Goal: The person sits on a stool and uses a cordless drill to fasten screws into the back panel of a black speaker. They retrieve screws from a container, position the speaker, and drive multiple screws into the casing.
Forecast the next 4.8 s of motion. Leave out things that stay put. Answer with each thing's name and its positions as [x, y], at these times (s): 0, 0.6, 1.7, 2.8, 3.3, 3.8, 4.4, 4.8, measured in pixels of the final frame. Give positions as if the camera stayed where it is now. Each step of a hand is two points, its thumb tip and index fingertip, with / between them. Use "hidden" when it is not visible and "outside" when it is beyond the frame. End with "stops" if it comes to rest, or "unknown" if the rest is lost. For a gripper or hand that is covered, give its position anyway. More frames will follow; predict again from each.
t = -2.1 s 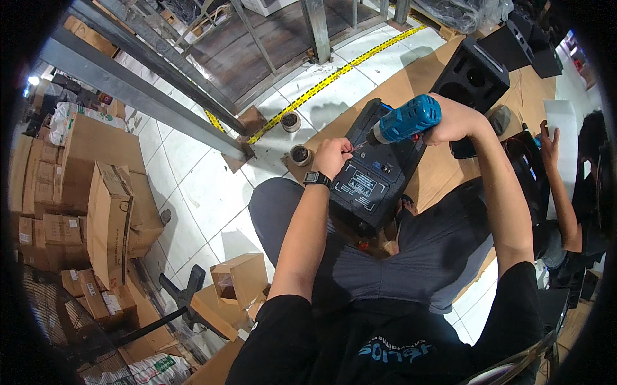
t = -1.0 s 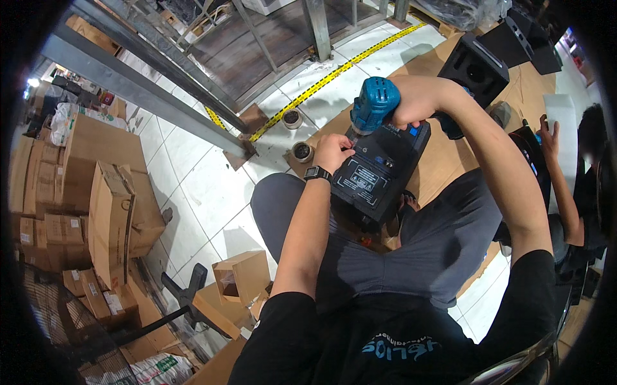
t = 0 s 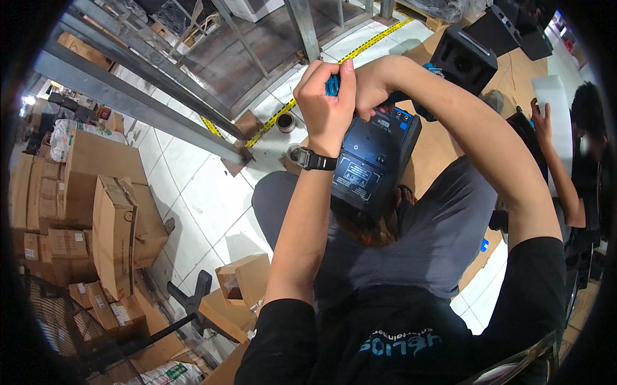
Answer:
teal cordless drill: [333, 87] [330, 85] [331, 84] [348, 116] [366, 136] [362, 140] [343, 140] [340, 119]
left hand: [347, 61]/[342, 72] [343, 63]/[339, 74] [344, 64]/[342, 74] [284, 72]/[298, 83] [295, 158]/[295, 158] [296, 160]/[296, 161] [288, 142]/[284, 145] [300, 136]/[296, 134]
right hand: [367, 121]/[370, 117] [364, 119]/[365, 115] [368, 118]/[369, 113] [376, 122]/[372, 119] [365, 134]/[365, 121] [383, 128]/[376, 121] [372, 133]/[362, 126] [372, 122]/[367, 118]

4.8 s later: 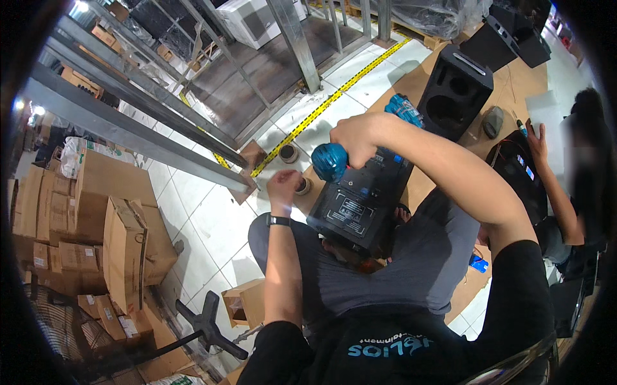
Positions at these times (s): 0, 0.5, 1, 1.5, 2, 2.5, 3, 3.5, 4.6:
teal cordless drill: [331, 162] [325, 140] [402, 121] [436, 124] [446, 124] [450, 133] [459, 127] [449, 119] [450, 129]
left hand: [299, 172]/[295, 169] [340, 201]/[337, 198] [345, 205]/[341, 199] [361, 171]/[359, 165] [398, 149]/[397, 144] [374, 138]/[371, 134] [399, 154]/[397, 149] [398, 155]/[394, 150] [396, 163]/[394, 159]
right hand: [361, 163]/[357, 159] [362, 153]/[349, 149] [418, 142]/[404, 133] [436, 144]/[432, 135] [444, 141]/[441, 133] [449, 152]/[444, 141] [456, 144]/[452, 134] [443, 136]/[439, 124] [448, 145]/[444, 137]

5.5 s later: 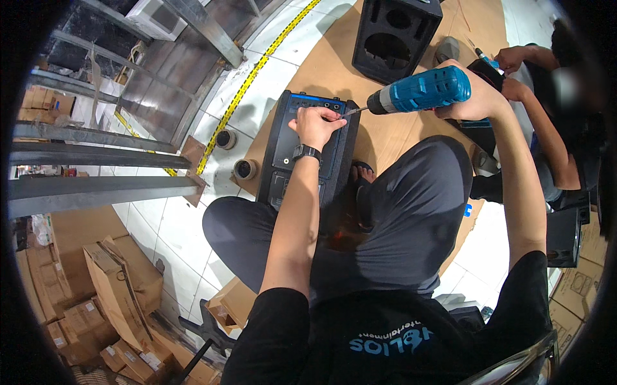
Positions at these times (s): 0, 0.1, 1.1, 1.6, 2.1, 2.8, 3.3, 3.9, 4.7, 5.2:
teal cordless drill: [422, 92] [416, 92] [336, 68] [341, 59] [349, 66] [351, 68] [354, 70] stops
left hand: [343, 123]/[336, 120] [344, 124]/[337, 120] [346, 124]/[337, 120] [347, 124]/[339, 118] [345, 127]/[336, 117] [340, 132]/[335, 99] [341, 133]/[331, 101] [340, 133]/[331, 100] [340, 133]/[332, 95] [340, 134]/[336, 101]
right hand: [442, 111]/[429, 98] [438, 110]/[424, 98] [382, 87]/[366, 79] [385, 85]/[371, 79] [386, 98]/[375, 88] [384, 101]/[371, 89] [385, 101]/[366, 90] [391, 99]/[385, 88] [392, 92]/[379, 82] [389, 91]/[369, 82]

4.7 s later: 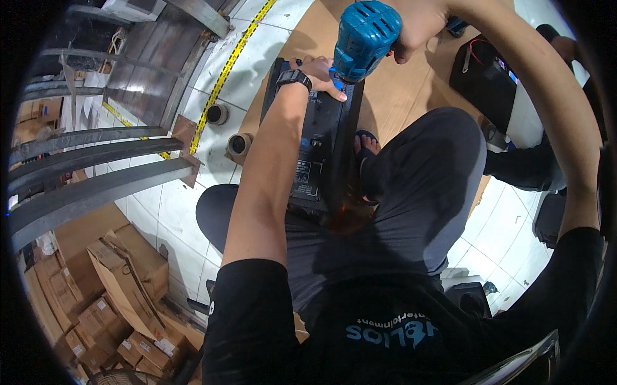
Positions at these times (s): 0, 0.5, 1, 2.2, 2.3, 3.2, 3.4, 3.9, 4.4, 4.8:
teal cordless drill: [365, 39] [362, 38] [378, 35] [374, 5] [373, 8] [443, 139] [462, 179] [486, 212] [482, 288] [494, 222]
small black screw: hidden hidden hidden hidden hidden [211, 138] [212, 162] [217, 216] [239, 232] [224, 217]
left hand: [341, 102]/[331, 60] [341, 103]/[335, 67] [328, 93]/[325, 69] [243, 148]/[242, 149] [243, 149]/[240, 151] [204, 159]/[212, 146] [202, 179]/[212, 164] [206, 227]/[210, 208] [224, 246]/[233, 223] [308, 279]/[334, 264]
right hand: [406, 61]/[389, 48] [402, 60]/[377, 48] [415, 48]/[397, 40] [347, 27]/[352, 19] [344, 30]/[351, 20] [421, 143]/[396, 114] [446, 198]/[427, 156] [464, 228]/[463, 194] [465, 293]/[459, 255] [466, 237]/[473, 217]

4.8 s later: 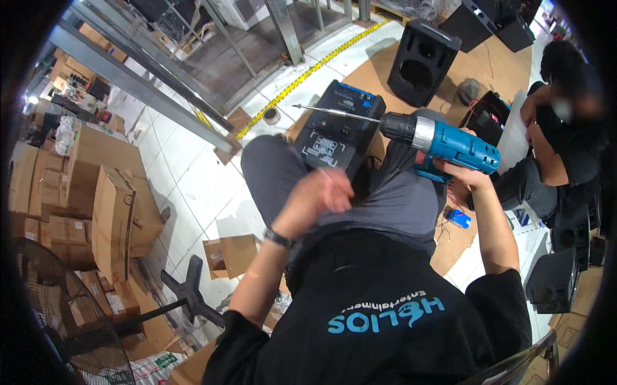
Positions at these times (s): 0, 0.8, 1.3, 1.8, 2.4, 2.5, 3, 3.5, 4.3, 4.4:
teal cordless drill: [455, 147] [416, 105] [399, 102] [398, 103] [399, 100] [399, 100] [398, 100] [360, 95] [359, 85] [358, 85]
left hand: [321, 182]/[342, 184] [365, 268]/[370, 260] [361, 264]/[373, 253] [340, 266]/[346, 252] [339, 221]/[339, 217] [335, 179]/[334, 176] [358, 146]/[354, 141] [357, 146]/[354, 144] [366, 68]/[363, 69] [366, 69]/[363, 70]
right hand: [438, 161]/[439, 143] [435, 122]/[427, 110] [419, 115]/[411, 107] [417, 113]/[409, 107] [418, 111]/[408, 107] [417, 112]/[409, 106] [416, 109]/[410, 101] [385, 105]/[382, 99] [383, 109]/[388, 99] [383, 110]/[388, 100]

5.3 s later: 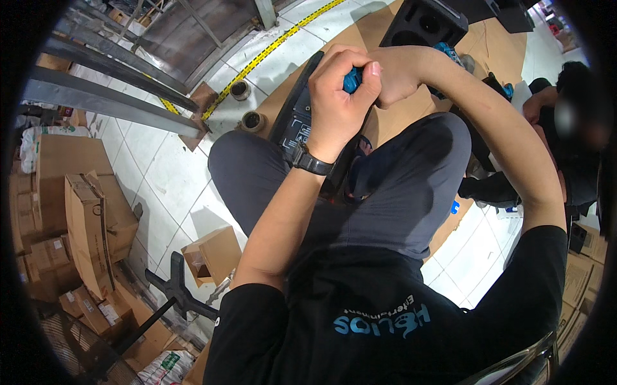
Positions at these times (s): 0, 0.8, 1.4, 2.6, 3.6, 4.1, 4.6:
teal cordless drill: [352, 80] [364, 84] [364, 85] [392, 114] [389, 132] [382, 126] [391, 121]
left hand: [374, 68]/[371, 66] [389, 72]/[384, 72] [391, 72]/[385, 73] [239, 127]/[238, 126] [251, 132]/[252, 132] [252, 128]/[250, 126] [229, 104]/[232, 103]
right hand: [387, 101]/[382, 90] [394, 103]/[384, 91] [395, 105]/[380, 89] [389, 116]/[382, 102] [397, 128]/[380, 111] [391, 122]/[376, 106] [404, 121]/[383, 104]

